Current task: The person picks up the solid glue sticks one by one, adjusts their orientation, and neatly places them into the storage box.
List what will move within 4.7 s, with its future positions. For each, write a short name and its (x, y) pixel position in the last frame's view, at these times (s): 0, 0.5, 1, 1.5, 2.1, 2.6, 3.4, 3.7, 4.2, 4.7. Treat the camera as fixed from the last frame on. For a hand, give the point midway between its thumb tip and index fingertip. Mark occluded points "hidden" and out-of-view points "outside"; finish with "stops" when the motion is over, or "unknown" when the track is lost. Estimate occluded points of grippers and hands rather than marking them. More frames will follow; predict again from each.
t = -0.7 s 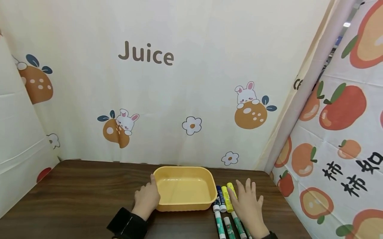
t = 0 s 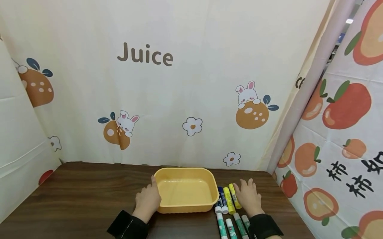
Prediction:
yellow glue stick: (235, 196) (234, 193) (233, 192) (232, 187) (214, 179) (204, 182) hidden hidden (207, 192) (207, 192)
right hand: (239, 184) (236, 193) (236, 195) (234, 187) (216, 181) (205, 189) (203, 192) (205, 187) (218, 181) (231, 193)

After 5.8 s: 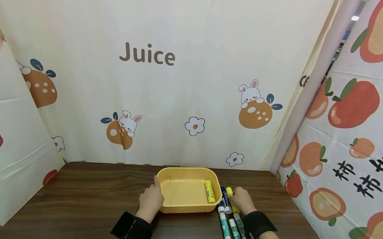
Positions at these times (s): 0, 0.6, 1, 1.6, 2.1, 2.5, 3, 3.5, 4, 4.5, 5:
yellow glue stick: (232, 198) (232, 191) (222, 185) (207, 183) (200, 190) (200, 191) (202, 191) (202, 190) (205, 193) stops
right hand: (234, 201) (232, 191) (223, 184) (208, 187) (201, 193) (202, 195) (204, 194) (204, 191) (218, 182) (230, 194) (228, 199)

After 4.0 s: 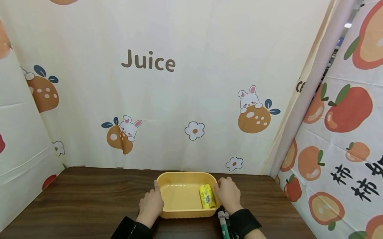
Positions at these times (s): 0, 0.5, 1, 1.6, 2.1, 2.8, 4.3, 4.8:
blue glue stick with white lettering: (225, 201) (225, 201) (228, 205) (227, 205) (229, 200) (225, 193) (197, 197) (197, 197)
right hand: (218, 186) (230, 198) (228, 203) (227, 205) (229, 201) (224, 193) (197, 200) (198, 200)

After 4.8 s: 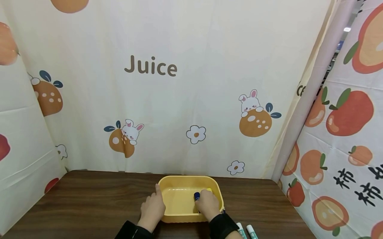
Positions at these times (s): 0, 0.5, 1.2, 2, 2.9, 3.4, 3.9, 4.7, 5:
dark navy glue stick with white base: (223, 214) (223, 214) (223, 214) (223, 214) (224, 213) (227, 207) (229, 195) (204, 198) (198, 201)
right hand: (199, 204) (212, 188) (228, 196) (224, 205) (224, 208) (229, 203) (230, 194) (205, 195) (199, 199)

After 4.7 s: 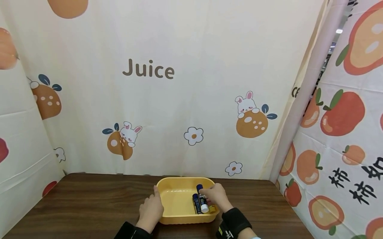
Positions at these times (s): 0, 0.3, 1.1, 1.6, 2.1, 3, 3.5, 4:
dark navy glue stick with white base: (202, 199) (196, 202) (193, 204) stops
right hand: (203, 196) (197, 200) (192, 204) (191, 205) (191, 205) (223, 199) (240, 214) (250, 234)

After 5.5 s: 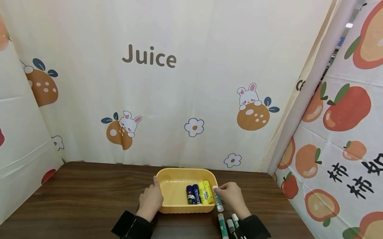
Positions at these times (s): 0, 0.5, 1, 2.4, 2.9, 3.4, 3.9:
small green and white glue stick: (218, 199) (205, 194) (192, 191) (184, 195) (175, 196) stops
right hand: (217, 193) (204, 189) (190, 188) (190, 191) (225, 195) (239, 217) (236, 225)

